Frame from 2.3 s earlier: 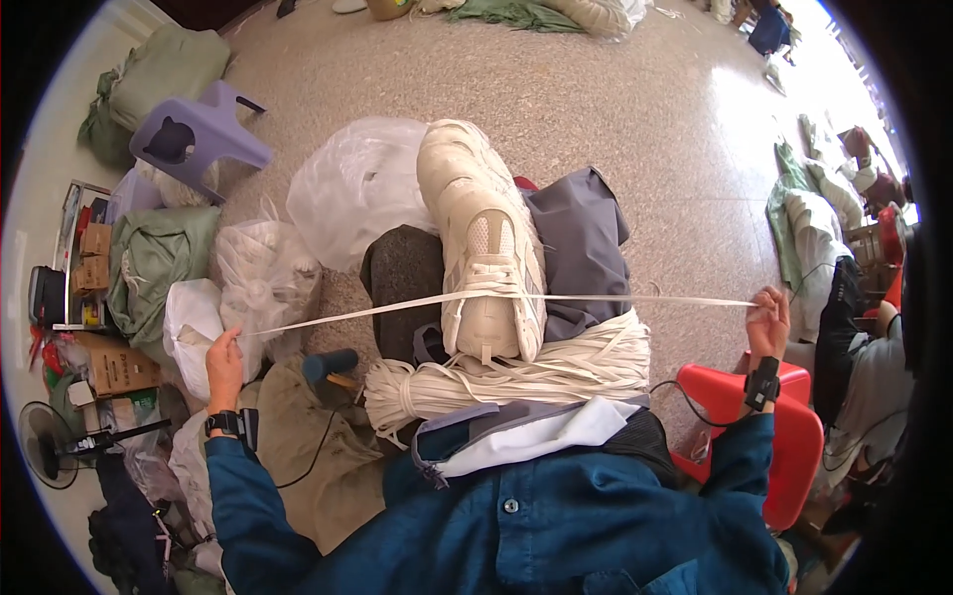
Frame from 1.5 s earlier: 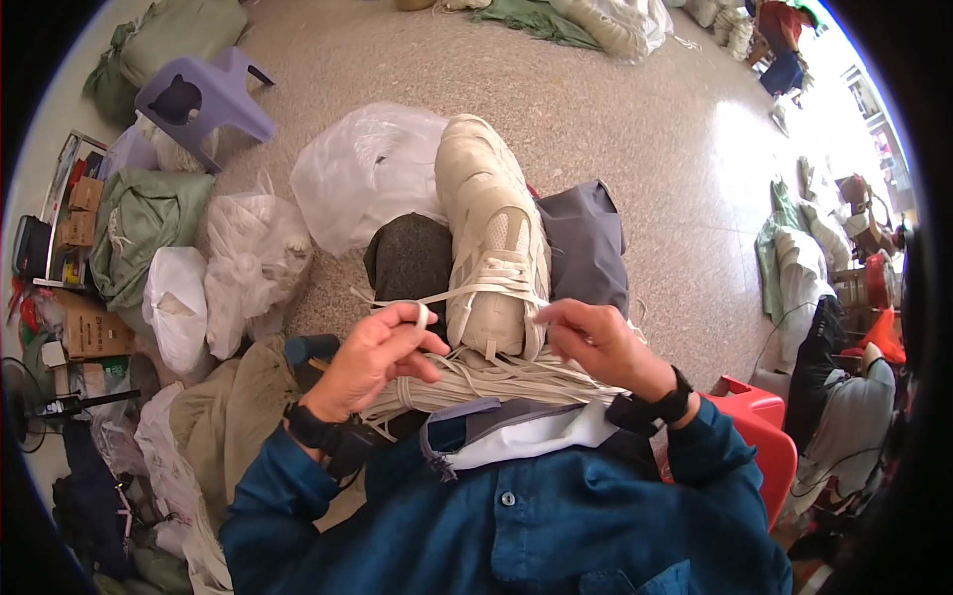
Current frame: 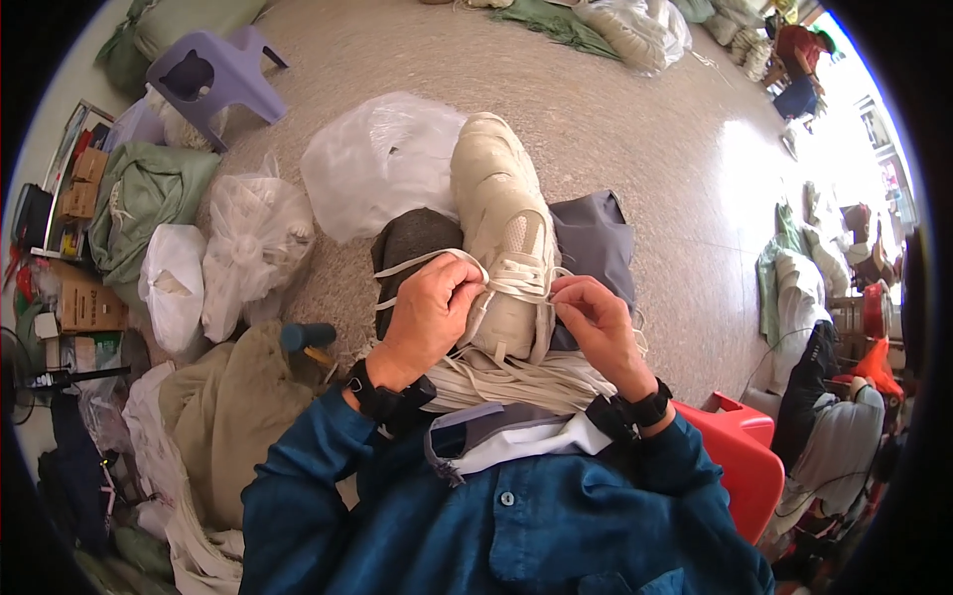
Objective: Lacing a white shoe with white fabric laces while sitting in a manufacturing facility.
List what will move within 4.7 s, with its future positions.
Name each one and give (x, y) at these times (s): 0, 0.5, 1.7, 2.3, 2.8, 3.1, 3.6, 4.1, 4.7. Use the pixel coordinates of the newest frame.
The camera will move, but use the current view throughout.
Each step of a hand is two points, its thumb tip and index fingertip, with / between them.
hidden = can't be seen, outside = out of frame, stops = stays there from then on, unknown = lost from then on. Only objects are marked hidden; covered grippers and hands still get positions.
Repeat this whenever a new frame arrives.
white flat shoelace: (517, 284) (517, 289) (509, 289) (521, 290) (509, 290) (512, 289) (518, 279) (519, 293) (499, 298)
white shoe upper: (515, 272) (511, 272) (492, 264) (504, 262) (506, 273) stops
left hand: (478, 283)/(477, 280) (501, 335)/(499, 311) (500, 316)/(516, 301) (237, 281)/(253, 280) (491, 327)/(487, 313) (490, 323)/(489, 305) (506, 299)/(511, 290) (505, 328)/(506, 316) (317, 377)/(306, 377)
right hand: (559, 307)/(556, 302) (552, 311)/(551, 307) (515, 323)/(534, 320) (542, 308)/(552, 291) (545, 296)/(543, 278) (543, 311)/(544, 299) (533, 301)/(533, 289) (537, 325)/(552, 317) (545, 319)/(551, 300)

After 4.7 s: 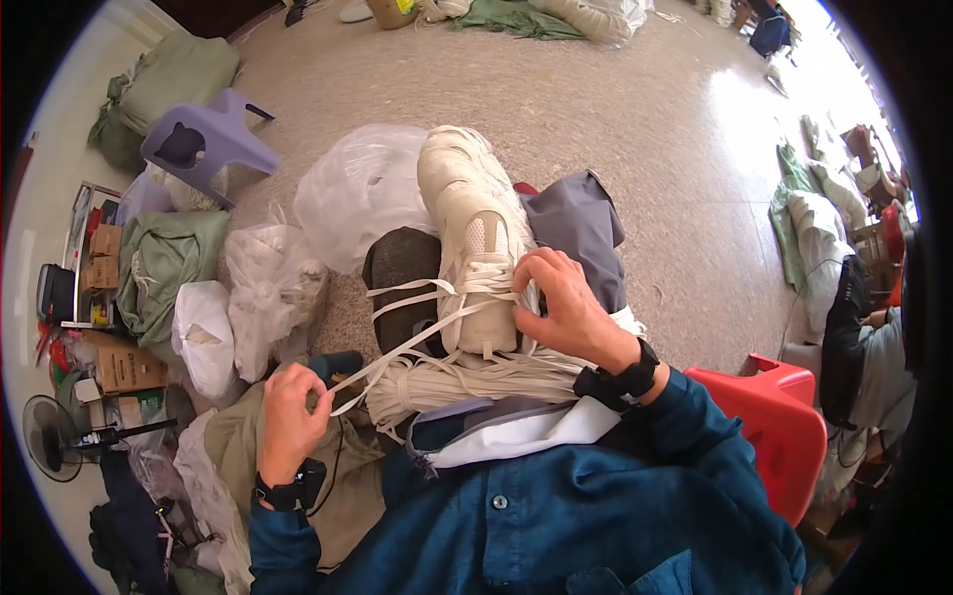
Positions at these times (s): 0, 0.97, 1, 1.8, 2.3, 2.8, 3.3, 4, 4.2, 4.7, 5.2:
white flat shoelace: (476, 296) (480, 293) (480, 295) (482, 286) (483, 289) (480, 291) (477, 283) (455, 283) (483, 282) (496, 282) (479, 280)
left hand: (328, 395)/(318, 395) (470, 331)/(448, 311) (470, 330)/(449, 310) (464, 318)/(446, 302) (466, 323)/(450, 306) (462, 322)/(452, 317) (462, 347)/(442, 320) (455, 304)/(452, 298) (457, 304)/(452, 301) (456, 292)/(446, 295) (433, 269)/(432, 256)
right hand: (524, 307)/(525, 288) (514, 291)/(515, 291) (514, 289)/(514, 292) (520, 297)/(518, 282) (518, 296)/(517, 290) (510, 321)/(526, 305) (512, 304)/(514, 280) (476, 299)/(472, 288) (542, 297)/(541, 293) (665, 294)/(668, 284) (516, 298)/(518, 285)

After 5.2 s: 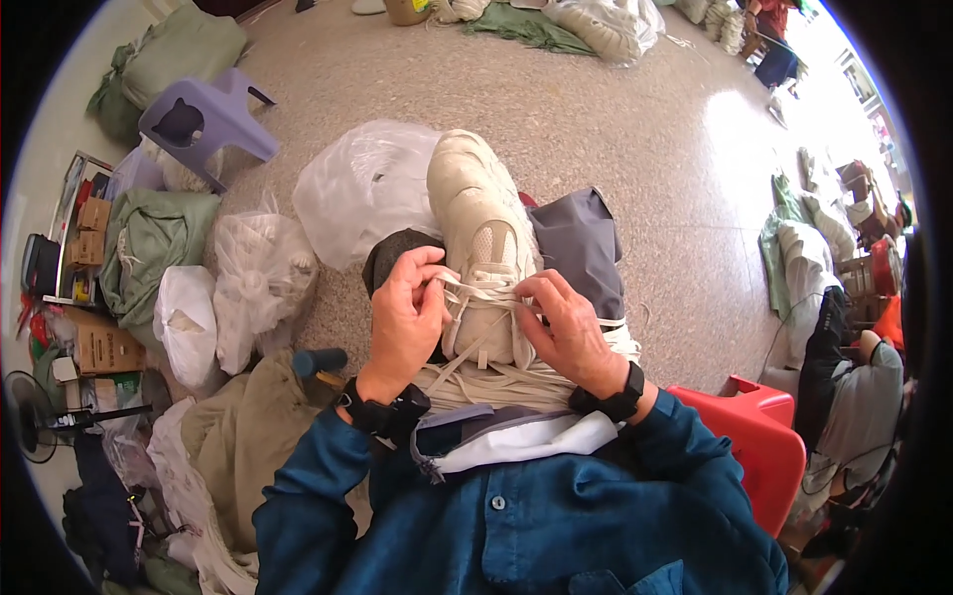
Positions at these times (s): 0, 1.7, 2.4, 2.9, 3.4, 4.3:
white flat shoelace: (485, 290) (492, 296) (500, 303) (493, 300) (490, 303) (428, 316)
left hand: (440, 276)/(440, 262) (465, 314)/(463, 301) (485, 321)/(484, 320) (449, 370)/(459, 354) (477, 346)/(486, 338) (470, 317)/(489, 308)
right hand: (520, 311)/(523, 298) (524, 321)/(526, 309) (559, 356)/(555, 344) (522, 326)/(523, 324) (509, 339)/(512, 334) (446, 306)/(424, 309)

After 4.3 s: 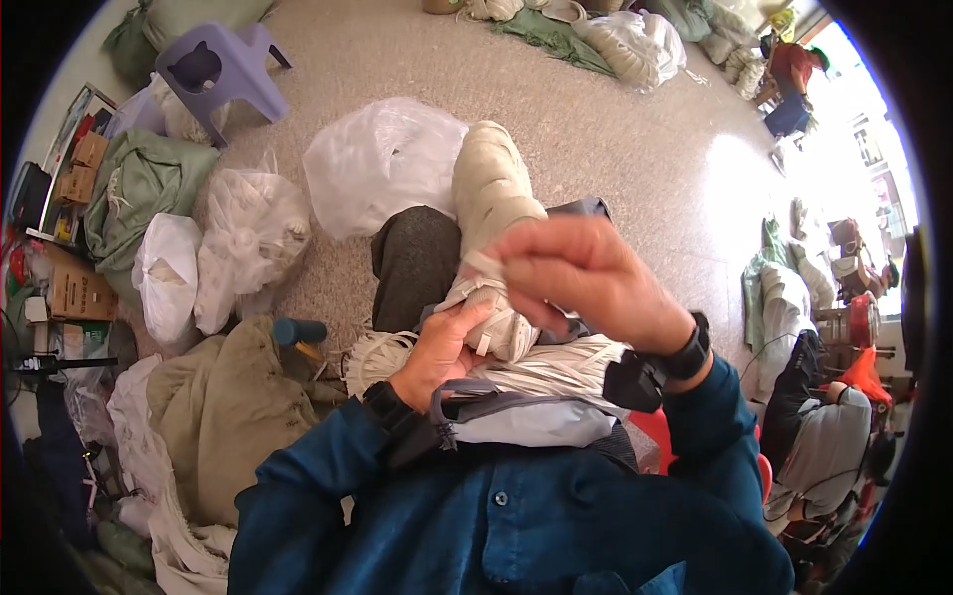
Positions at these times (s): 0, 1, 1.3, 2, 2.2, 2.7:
white flat shoelace: (485, 283) (502, 298) (489, 293) (496, 298) (497, 299) (478, 279)
right hand: (510, 275)/(479, 277) (608, 316)/(607, 324) (586, 269)/(575, 274) (557, 343)/(560, 345) (558, 337)/(563, 333) (513, 288)/(511, 283)

